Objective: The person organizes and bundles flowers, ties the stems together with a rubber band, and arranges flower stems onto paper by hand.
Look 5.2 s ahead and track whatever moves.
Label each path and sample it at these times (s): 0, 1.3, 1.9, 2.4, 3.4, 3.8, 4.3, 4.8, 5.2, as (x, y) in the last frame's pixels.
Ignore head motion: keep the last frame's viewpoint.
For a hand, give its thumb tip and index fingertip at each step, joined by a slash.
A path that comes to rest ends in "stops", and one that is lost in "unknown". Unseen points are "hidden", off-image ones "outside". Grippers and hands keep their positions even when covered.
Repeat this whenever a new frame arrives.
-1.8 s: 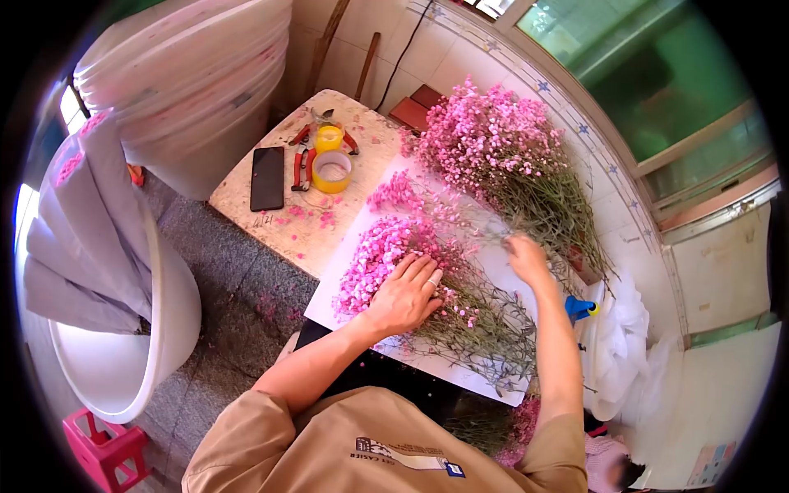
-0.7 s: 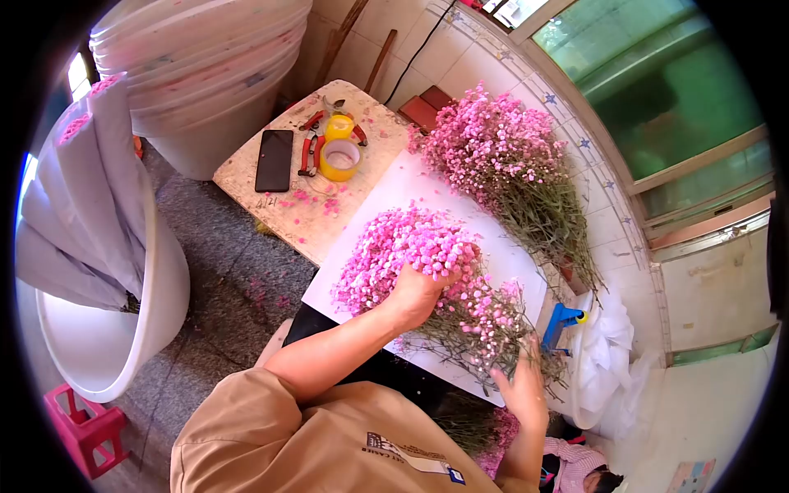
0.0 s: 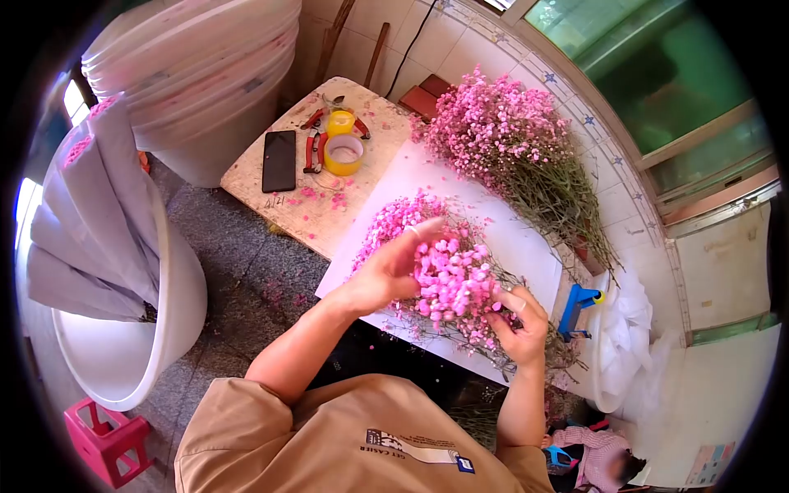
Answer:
pink baby's breath sprig: (466, 290) (485, 278) (416, 256) hidden hidden hidden hidden hidden hidden
pink baby's breath sprig: hidden hidden hidden hidden hidden hidden (575, 160) (574, 137) (657, 95)
left hand: (428, 284)/(446, 224) (402, 352)/(397, 333) (430, 325)/(451, 304) (412, 292)/(423, 258) (484, 265)/(488, 236) (505, 221)/(536, 196) (492, 189)/(515, 183) (494, 187)/(513, 181) (497, 198)/(517, 183)
right hand: (488, 314)/(498, 294) (516, 298)/(526, 279) (428, 282)/(428, 268) (431, 320)/(438, 275) (559, 194)/(577, 156) (524, 240)/(514, 226) (606, 191)/(606, 191) (614, 182)/(614, 181) (729, 172)/(728, 169)

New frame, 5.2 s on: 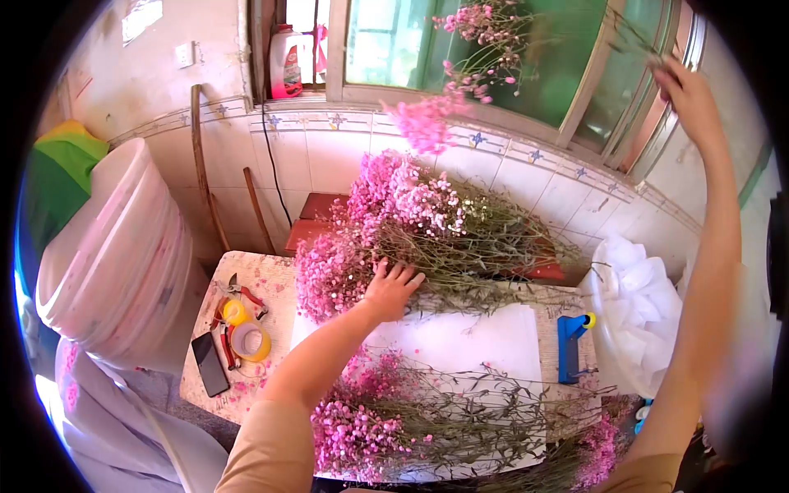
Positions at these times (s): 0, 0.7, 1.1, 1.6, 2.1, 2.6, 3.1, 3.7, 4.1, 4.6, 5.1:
pink baby's breath sprig: (505, 62) (407, 383) (368, 425) (326, 433) (331, 439) hidden hidden hidden hidden hidden hidden
pale pink baby's breath sprig: hidden hidden hidden hidden hidden hidden hidden (460, 214) (460, 214) (465, 169) (478, 242)
left hand: (411, 306)/(423, 276) (372, 422)/(372, 379) (383, 466)/(382, 431) (336, 483)/(328, 460) (340, 470)/(325, 446) (352, 432)/(348, 410) (362, 451)/(350, 426) (391, 430)/(379, 399) (392, 424)/(384, 395) (390, 422)/(382, 396) (377, 457)/(363, 429)
right hand: (658, 79)/(653, 74) (534, 433)/(541, 410) (410, 446)/(397, 408) (350, 427)/(331, 412) (358, 447)/(338, 427) (388, 467)/(373, 425) (413, 437)/(397, 430) (417, 442)/(408, 426) (507, 239)/(513, 215) (544, 154)/(540, 151) (541, 339)/(536, 337)

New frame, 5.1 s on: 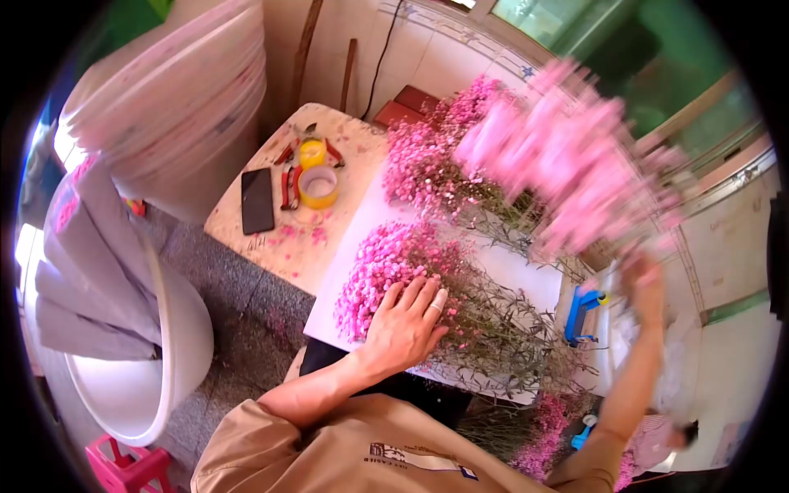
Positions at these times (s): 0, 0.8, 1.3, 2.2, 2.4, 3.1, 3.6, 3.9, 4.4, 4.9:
pale pink baby's breath sprig: (573, 179) (475, 283) hidden hidden hidden hidden hidden hidden hidden hidden
pink baby's breath sprig: hidden hidden (531, 131) (539, 111) (561, 91) (688, 113) (509, 247) (492, 247) (468, 251) (415, 267)
left hand: (445, 327)/(445, 292) (460, 303)/(460, 271) (458, 294)/(463, 264) (457, 291)/(460, 263) (456, 291)/(459, 264) (551, 290)/(567, 252) (505, 278)/(504, 228) (503, 281)/(494, 252) (417, 327)/(422, 303) (436, 332)/(450, 298)
right hand: (606, 265)/(601, 263) (514, 309)/(513, 302) (577, 165)/(578, 163) (587, 125)/(593, 126) (647, 83)/(646, 83) unknown

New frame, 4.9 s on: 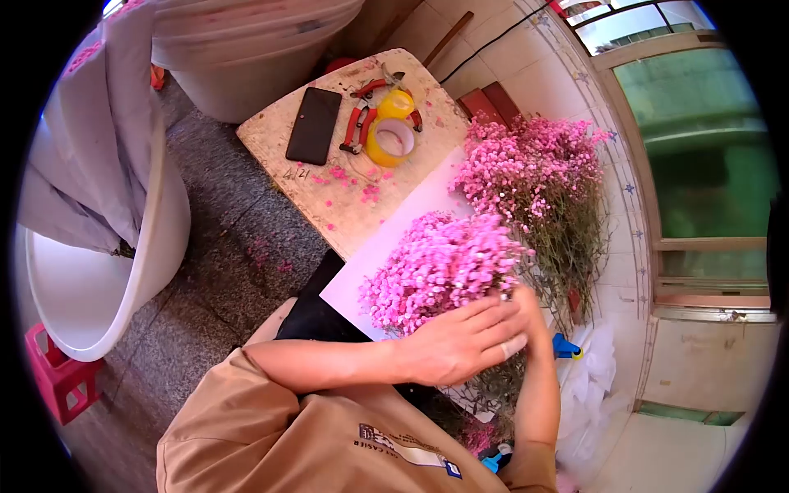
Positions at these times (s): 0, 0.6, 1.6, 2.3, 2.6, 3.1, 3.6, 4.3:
pink baby's breath sprig: hidden hidden (605, 185) (697, 240) (612, 342) (560, 348) (589, 316) (499, 281)
left hand: (488, 354)/(518, 331) (487, 289)/(502, 261) (487, 287)/(506, 260) (518, 308)/(545, 274) (586, 391)/(590, 357) (539, 349)/(543, 354) (596, 284)/(610, 261) (521, 336)/(546, 313)
right hand: (494, 291)/(493, 280) (493, 316)/(512, 286) (632, 239)/(634, 241) (743, 311)/(745, 306) (690, 420)/(701, 409) (607, 420)/(614, 415) (561, 403)/(579, 389) (512, 386)/(528, 361)

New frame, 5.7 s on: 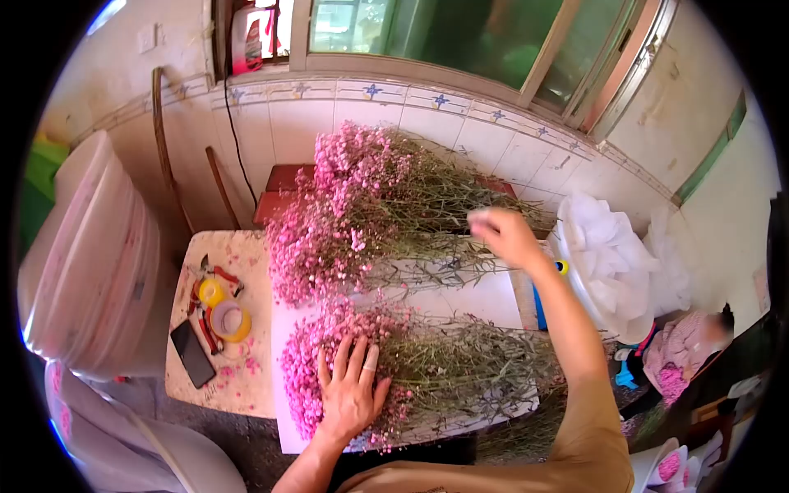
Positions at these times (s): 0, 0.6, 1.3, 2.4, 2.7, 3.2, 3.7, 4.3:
pale pink baby's breath sprig: hidden (392, 171) (380, 141) (424, 283) (434, 258) (394, 248) (368, 315) (383, 349)
left hand: (387, 381)/(376, 348) (388, 372)/(375, 342) (385, 374)/(374, 345) (383, 413)/(358, 384) (377, 411)/(355, 392) (376, 416)/(352, 387) (399, 337)/(364, 303) (377, 363)/(348, 341)
right hand: (476, 232)/(471, 219) (451, 183)/(446, 182) (462, 119)/(456, 121) (573, 295)/(572, 281) (605, 292)/(604, 272) (525, 314)/(518, 307) (501, 341)/(490, 340) (488, 352)/(489, 334)

